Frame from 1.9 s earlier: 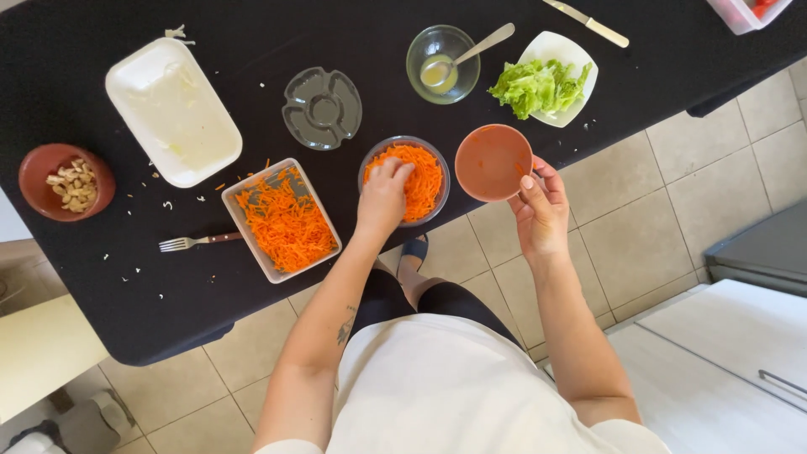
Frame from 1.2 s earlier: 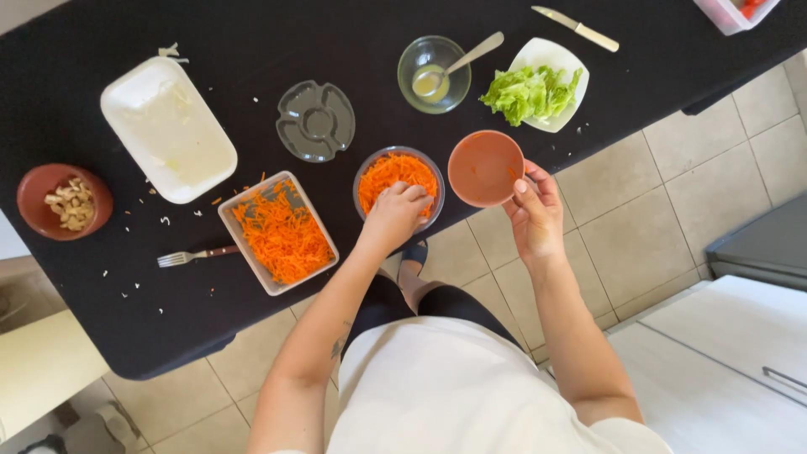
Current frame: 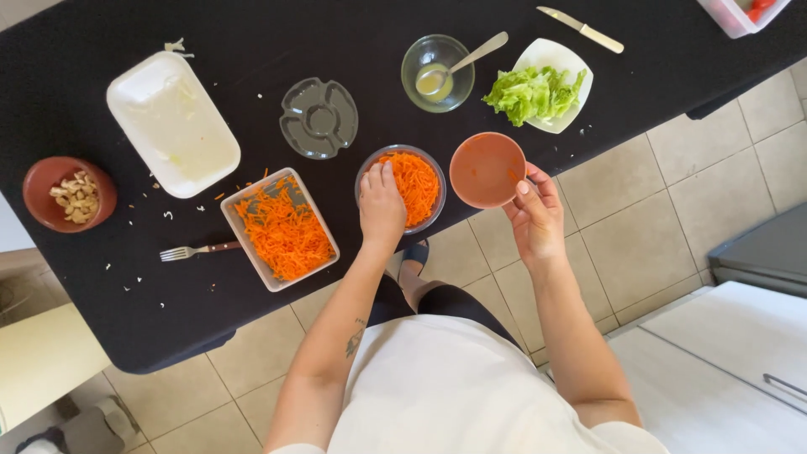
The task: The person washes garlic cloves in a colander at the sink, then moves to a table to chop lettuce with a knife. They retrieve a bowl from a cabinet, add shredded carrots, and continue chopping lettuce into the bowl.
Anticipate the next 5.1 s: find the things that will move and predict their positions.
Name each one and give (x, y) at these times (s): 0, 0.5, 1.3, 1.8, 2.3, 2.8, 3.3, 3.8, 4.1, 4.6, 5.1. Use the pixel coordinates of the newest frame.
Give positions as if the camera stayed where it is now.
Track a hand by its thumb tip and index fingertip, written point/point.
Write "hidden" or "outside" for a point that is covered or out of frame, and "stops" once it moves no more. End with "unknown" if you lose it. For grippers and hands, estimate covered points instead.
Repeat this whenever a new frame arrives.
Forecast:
small terracotta bowl: (487, 170) (492, 171) (488, 173) (490, 177) (459, 177) (383, 186) (395, 165) (386, 174) (377, 179) (382, 181) (412, 178)
left hand: (389, 192)/(385, 163) (401, 186)/(407, 168) (426, 201)/(427, 185) (402, 180)/(401, 167) (407, 180)/(408, 173) (379, 185)/(362, 162) (399, 182)/(378, 145) (395, 198)/(370, 159) (380, 201)/(353, 166) (317, 208)/(327, 181) (251, 238)/(242, 223)
right hand: (522, 179)/(527, 164) (527, 183)/(531, 167) (526, 185)/(529, 170) (525, 186)/(528, 170) (493, 186)/(493, 169) (407, 202)/(397, 197) (404, 213)/(395, 201) (415, 199)/(410, 199) (414, 201)/(408, 197) (396, 217)/(394, 213) (418, 210)/(424, 203)

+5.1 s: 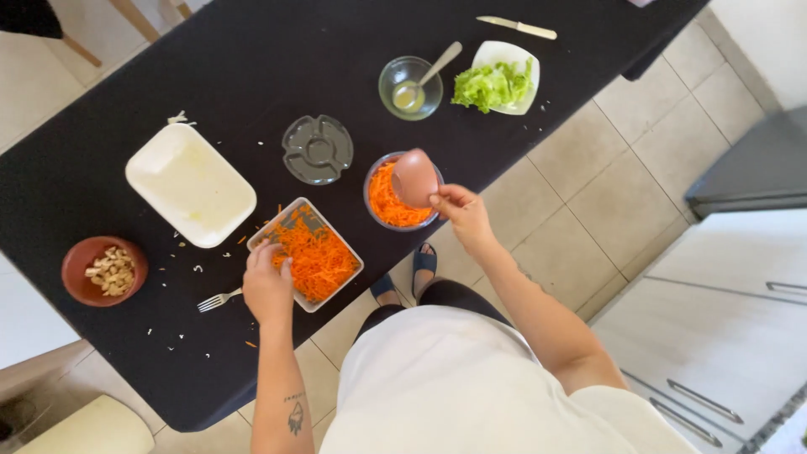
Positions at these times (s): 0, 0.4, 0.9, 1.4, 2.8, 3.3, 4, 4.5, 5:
small terracotta bowl: (415, 179) (472, 142) (468, 135) stops
knife with cream handle: (517, 26) (517, 26) (517, 26) (527, 22) outside (597, 17) (505, 63) (528, 44) (542, 33)
bunch of green lettuce: (493, 86) (493, 86) (493, 86) (493, 86) (493, 86) (499, 86) (483, 101) (499, 89) (496, 88)
left hand: (289, 264)/(279, 252) (374, 190)/(365, 173) (512, 86)/(495, 45) (524, 72)/(505, 36) (578, 54)/(575, 54) (529, 59)/(498, 38) (492, 86)/(487, 71) (550, 72)/(506, 45) (517, 85)/(500, 56)
right hand: (431, 198)/(434, 192) (485, 167)/(483, 167) (552, 72)/(551, 66) (552, 29)/(548, 18) outside (609, 30)/(609, 31) (531, 84)/(528, 66) (543, 73)/(541, 55) (552, 56)/(552, 45)

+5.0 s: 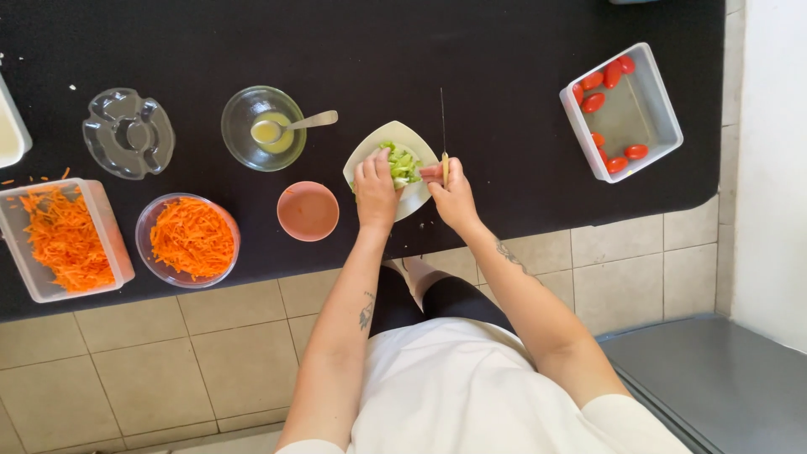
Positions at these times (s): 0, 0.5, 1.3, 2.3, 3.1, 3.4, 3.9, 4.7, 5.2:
knife with cream handle: (444, 151) (429, 132) (439, 145) (421, 160) (445, 167) (424, 170) (299, 228) (291, 221) (276, 223)
bunch of green lettuce: (397, 166) (406, 166) (394, 174) (390, 177) (367, 171) (351, 196) (295, 235) (288, 232) (289, 227)
left hand: (400, 185)/(385, 148) (404, 186)/(396, 135) (393, 185)/(382, 150) (410, 159)/(392, 156) (390, 156)/(372, 155) (376, 197)/(352, 180) (311, 241)/(298, 234) (290, 232)/(287, 232) (285, 240)/(280, 234)
right hand: (433, 186)/(437, 174) (391, 179)/(414, 161) (403, 178)/(423, 175) (403, 185)/(414, 179) (408, 191)/(428, 189) (431, 186)/(422, 175) (289, 248)/(316, 248) (290, 224)/(304, 253) (266, 241)/(295, 248)

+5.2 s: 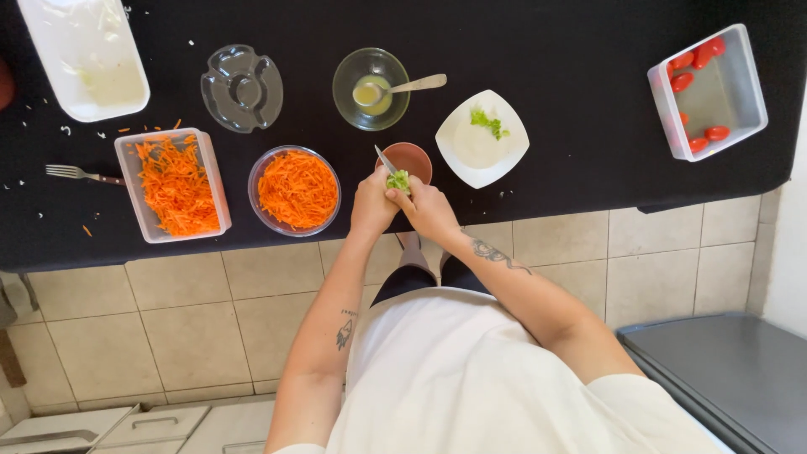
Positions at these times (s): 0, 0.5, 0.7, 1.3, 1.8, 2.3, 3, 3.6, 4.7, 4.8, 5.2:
knife with cream handle: (396, 174) (393, 172) (406, 188) (414, 177) (401, 171) (417, 178) (395, 173) (393, 180) stops
bunch of green lettuce: (397, 182) (399, 175) (394, 187) (402, 192) (408, 170) (397, 184) (404, 175) (397, 176) (400, 189) (402, 186) (399, 178)
left hand: (401, 192)/(394, 186) (393, 178)/(391, 176) (400, 194)/(385, 175) (421, 199)/(406, 192) (415, 175)/(416, 180) (416, 186)/(398, 179) (417, 185)/(402, 177) (401, 181)/(395, 185) (418, 196)/(389, 180) (418, 193)/(392, 179) (403, 183)/(390, 174)
right hand: (389, 189)/(408, 200) (392, 179)/(395, 201) (406, 169)/(420, 201) (413, 206)/(435, 193) (409, 178)/(426, 180) (401, 159)/(426, 178) (404, 189)/(421, 182) (398, 180)/(421, 196) (404, 204)/(417, 181) (404, 200)/(414, 180) (401, 186)/(426, 190)

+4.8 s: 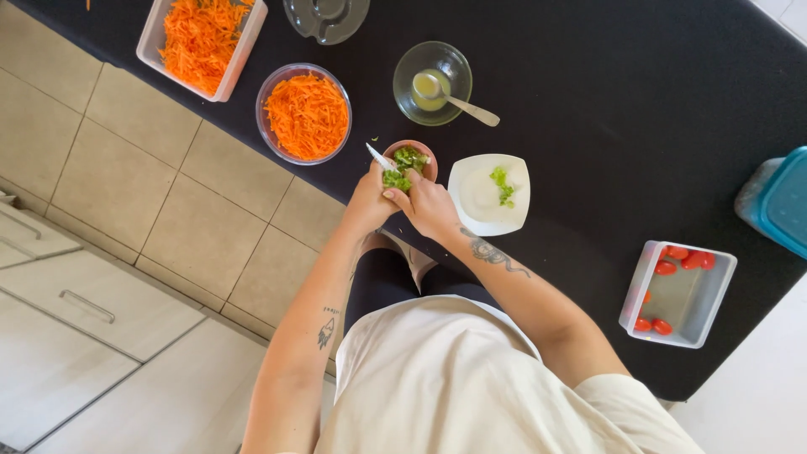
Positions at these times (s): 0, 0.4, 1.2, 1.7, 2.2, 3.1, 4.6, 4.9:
knife with cream handle: (393, 170) (389, 170) (403, 175) (404, 198) (410, 168) (394, 176) (393, 170) (393, 168)
bunch of green lettuce: (395, 180) (398, 173) (379, 170) (359, 173) (368, 176) (392, 183) (393, 181) (397, 177)
left hand: (404, 196)/(391, 168) (398, 178)/(393, 163) (377, 183)/(371, 165) (375, 158)/(367, 156) (388, 155)/(386, 156) (396, 192)/(395, 181) (398, 191)/(397, 182) (398, 186)/(401, 175)
right hand: (388, 193)/(409, 184) (395, 180)/(412, 200) (402, 153)/(411, 184) (401, 179)/(384, 196) (383, 187)/(390, 179) (384, 197)/(409, 189) (381, 197)/(414, 202) (393, 186)/(413, 197)

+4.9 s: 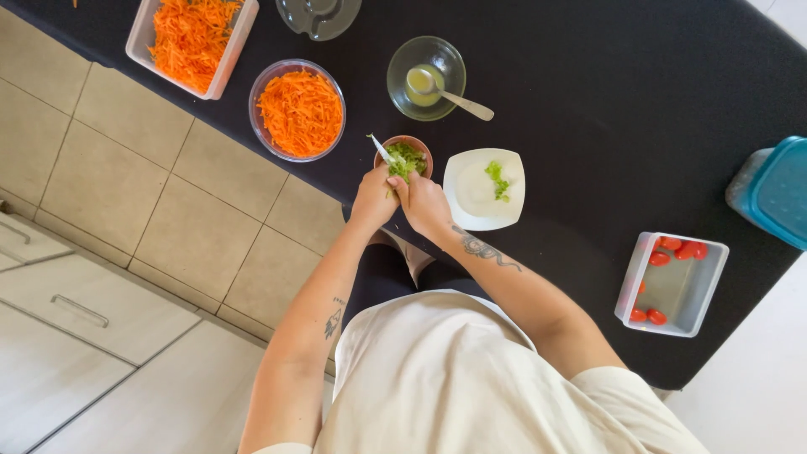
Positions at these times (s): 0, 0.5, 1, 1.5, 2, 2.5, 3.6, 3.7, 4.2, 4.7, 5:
knife with cream handle: (391, 163) (410, 184) (399, 171) (396, 162) (388, 161) (400, 163) (388, 165) (387, 166) (386, 169) (410, 188) (409, 182)
bunch of green lettuce: (395, 172) (380, 175) (374, 180) (396, 170) (389, 165) (378, 176) (393, 168) (392, 169) (391, 169) (373, 171) (365, 179)
left hand: (397, 180)/(399, 169) (389, 180)/(380, 168) (389, 181)/(379, 184) (395, 180)/(392, 159) (390, 168)/(385, 165) (389, 181)/(379, 177) (393, 175)/(388, 174) (390, 174)/(385, 175) (394, 173)/(393, 175) (385, 172)/(373, 168) (384, 178)/(372, 188)
right hand: (391, 180)/(411, 191) (407, 153)/(413, 187) (395, 171)/(409, 194) (392, 177)/(411, 190) (393, 167)/(403, 194) (396, 175)/(418, 193) (397, 178)/(411, 192) (395, 178)/(410, 193) (396, 185)/(417, 192) (413, 151)/(411, 193) (417, 153)/(402, 197)

